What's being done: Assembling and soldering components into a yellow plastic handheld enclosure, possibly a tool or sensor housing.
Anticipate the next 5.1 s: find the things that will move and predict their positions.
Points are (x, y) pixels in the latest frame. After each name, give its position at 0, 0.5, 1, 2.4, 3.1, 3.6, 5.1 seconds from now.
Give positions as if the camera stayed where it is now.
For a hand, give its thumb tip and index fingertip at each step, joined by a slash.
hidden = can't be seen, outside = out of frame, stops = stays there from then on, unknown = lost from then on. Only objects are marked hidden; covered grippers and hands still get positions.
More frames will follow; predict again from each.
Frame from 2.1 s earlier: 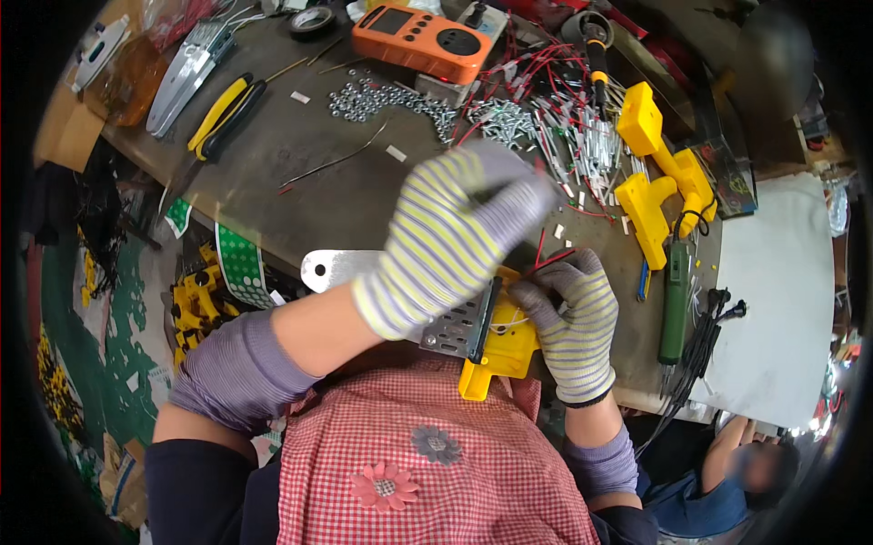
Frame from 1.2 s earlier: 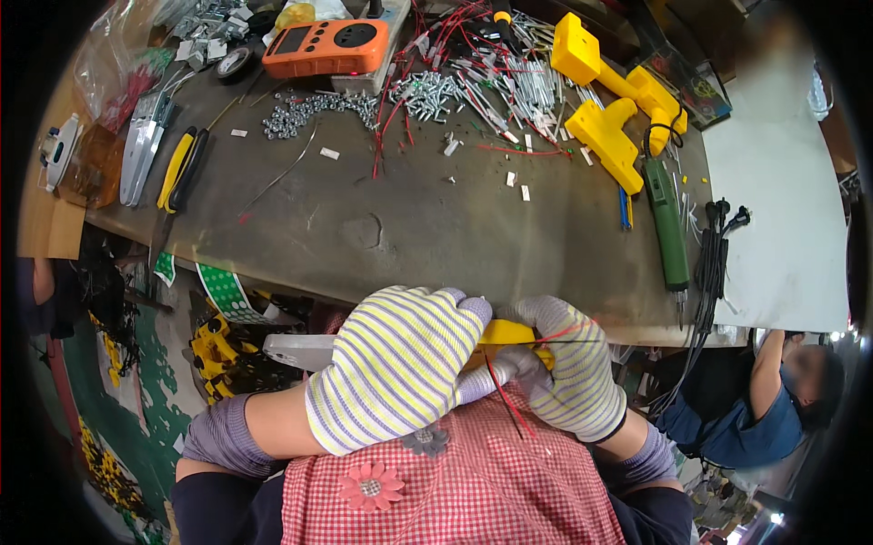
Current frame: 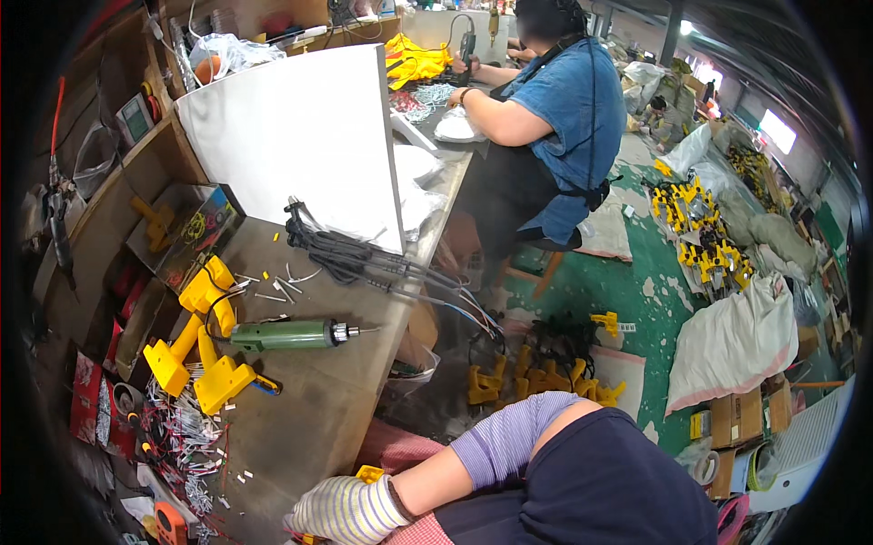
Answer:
yellow plastic housing with metal blade: (327, 531) (300, 539) (300, 539) (290, 530) (280, 541) stops
left hand: outside/(292, 541) (249, 537)/(235, 525) (258, 530)/(254, 531) (307, 541)/(288, 542) (263, 539)/(253, 537) (264, 537)/(254, 535) (275, 537)/(263, 535)
right hand: outside/(310, 533) (256, 527)/(247, 510) (265, 510)/(265, 496) (251, 515)/(251, 506) (275, 529)/(262, 522) (282, 533)/(267, 522) (271, 517)/(266, 511)

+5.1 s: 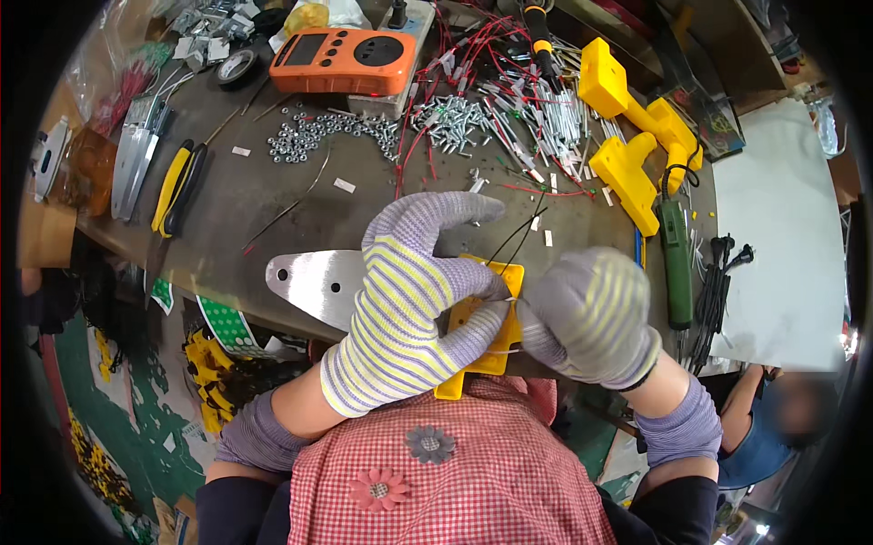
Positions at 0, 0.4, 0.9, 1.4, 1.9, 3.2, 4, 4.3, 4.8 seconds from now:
yellow plastic housing with metal blade: (471, 313) (471, 313) (471, 313) (471, 313) (471, 313) (471, 313) (463, 319) (447, 336) (443, 332)
bundled black power cord: (715, 293) (715, 293) (715, 293) (715, 293) (715, 293) (715, 293) (776, 219) (627, 202) (628, 209)
small white insulating sleeve: hidden hidden hidden hidden (561, 279) (493, 296) (478, 322) stops
left hand: (483, 309)/(485, 293) (473, 313)/(482, 293) (471, 307)/(480, 290) (474, 297)/(481, 281) (480, 301)/(488, 280) (430, 302)/(445, 285) (409, 360)/(437, 260) (402, 368)/(420, 270) (315, 142)/(328, 128)
right hand: (530, 308)/(531, 294) (522, 316)/(523, 304) (542, 268)/(546, 265) (546, 181)/(559, 169) (553, 292)/(557, 266) (524, 287)/(532, 264) (780, 255)/(770, 204) (627, 238)/(643, 196) (530, 386)/(523, 380)

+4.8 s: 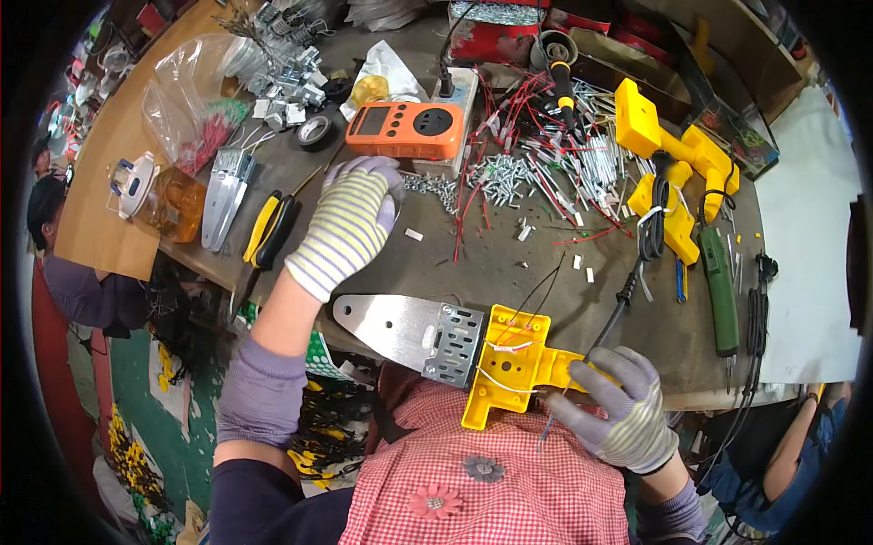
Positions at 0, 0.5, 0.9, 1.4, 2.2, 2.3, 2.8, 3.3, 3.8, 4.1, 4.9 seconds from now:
bundled black power cord: (651, 238) (637, 245) (640, 251) (660, 252) (674, 253) (675, 252) (676, 250) (665, 249) (559, 246) (630, 261) (630, 262)
left hand: (386, 199)/(397, 187) (407, 183)/(411, 170) (422, 240)/(430, 228) (421, 241)/(429, 230) (505, 343)/(520, 331) (502, 342)/(518, 330) (545, 382)/(535, 368) (556, 368)/(598, 316) (575, 361)/(579, 329) (433, 438)/(423, 420) (507, 351)/(511, 330)
right hand: (574, 412)/(564, 404) (567, 404)/(567, 383) (561, 367)/(571, 347) (550, 374)/(565, 358) (554, 372)/(570, 361) (552, 376)/(565, 364) (558, 391)/(571, 366) (558, 391)/(563, 370) (624, 340)/(640, 303) (610, 342)/(619, 319) (555, 328)/(560, 316)

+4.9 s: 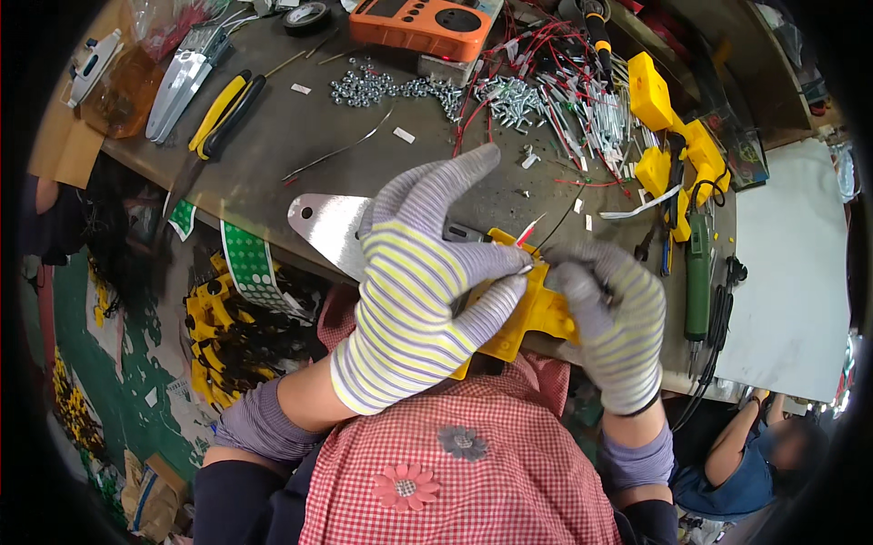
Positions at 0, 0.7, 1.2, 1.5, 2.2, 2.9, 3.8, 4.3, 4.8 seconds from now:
left hand: (503, 285)/(512, 260) (501, 290)/(525, 259) (514, 320)/(523, 294) (512, 315)/(520, 295) (505, 306)/(516, 288) (512, 307)/(522, 285) (511, 318)/(520, 293) (527, 296)/(542, 222) (579, 266)/(591, 199)
right hand: (556, 267)/(558, 256) (504, 310)/(522, 285) (541, 320)/(542, 308) (579, 311)/(594, 291) (545, 316)/(562, 301) (564, 308)/(573, 292) (540, 323)/(559, 299) (561, 361)/(586, 335) (553, 318)/(582, 304)

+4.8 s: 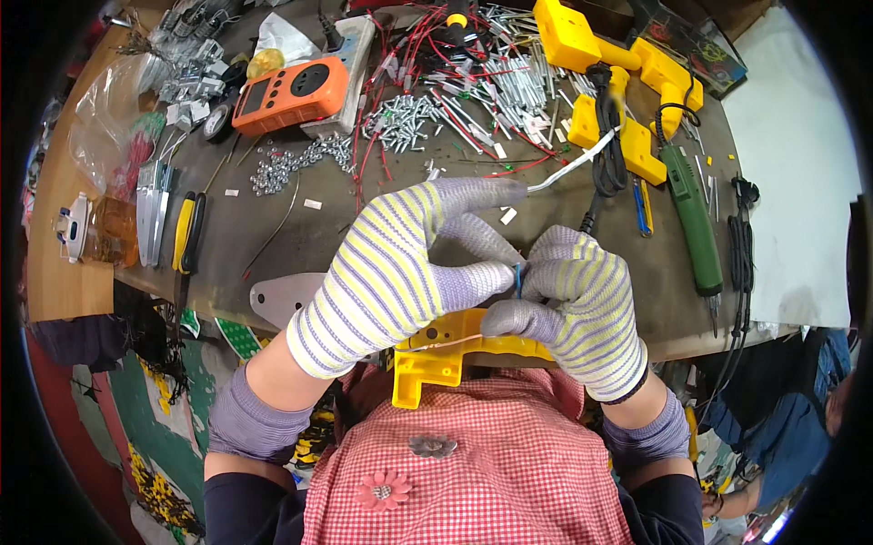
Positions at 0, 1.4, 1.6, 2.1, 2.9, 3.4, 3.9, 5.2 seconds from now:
black and orange soldering iron: (457, 16) (457, 16) (457, 16) (457, 16) (489, 14) (696, 74) (673, 263) (663, 262)
thin solder wire: (278, 229) (278, 229) (278, 229) (278, 229) (278, 229) (326, 256) (437, 313) (461, 310)
left hand: (495, 278)/(502, 194) (502, 295)/(535, 186) (498, 293)/(534, 188) (503, 295)/(536, 187) (403, 252)/(396, 187) (300, 185)/(281, 176) (368, 300)/(391, 290) (425, 302)/(450, 290)
right hand: (480, 339)/(525, 309) (538, 302)/(550, 277) (543, 284)/(539, 310) (546, 284)/(548, 295) (498, 18)/outside (752, 74)/(724, 55) (751, 218)/(713, 218) (747, 229)/(703, 220)

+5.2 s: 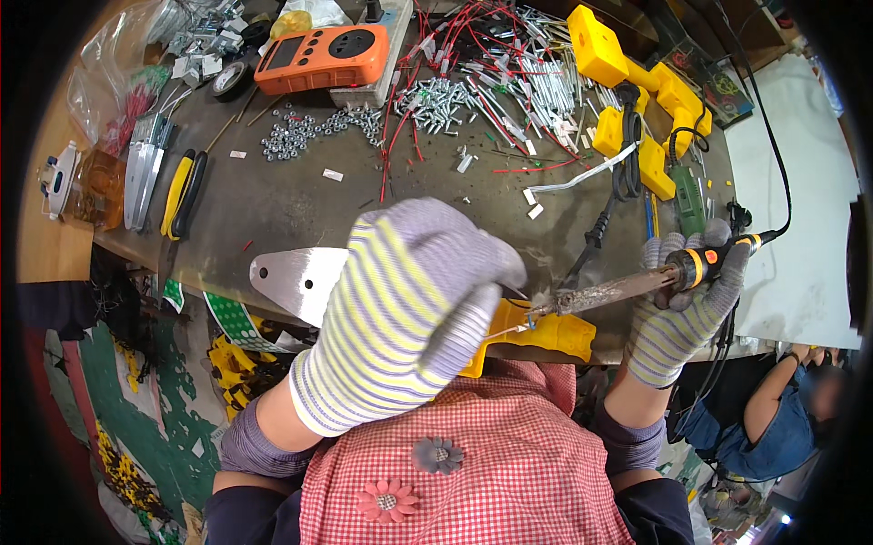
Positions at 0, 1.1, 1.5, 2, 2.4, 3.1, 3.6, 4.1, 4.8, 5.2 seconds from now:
yellow plastic housing with metal blade: (443, 316) (443, 316) (443, 316) (443, 316) (443, 316) (443, 316) (443, 316) (443, 316) (435, 300) (435, 299)
black and orange soldering iron: (679, 270) (636, 236) (638, 233) (671, 153) (569, 164) (587, 166) (642, 38) (515, 0) stops
thin solder wire: (516, 297) (468, 272) (432, 275) hidden hidden hidden hidden hidden (316, 199) (316, 199)
left hand: (467, 288)/(497, 277) (424, 277)/(454, 240) (405, 272)/(429, 229) (397, 341)/(397, 298) (434, 338)/(442, 295) (415, 311)/(422, 264) (356, 203)/(369, 177) (356, 207)/(356, 170) (443, 361)/(468, 347) (453, 354)/(472, 337)
right hand: (750, 249)/(713, 237) (710, 206)/(680, 194) (712, 205)/(680, 189) (737, 111)/(704, 74) (613, 49)/(577, 64) (629, 98)/(596, 58) (697, 65)/(673, 44) (563, 59)/(561, 18) (534, 346)/(538, 320) (523, 344)/(537, 322)

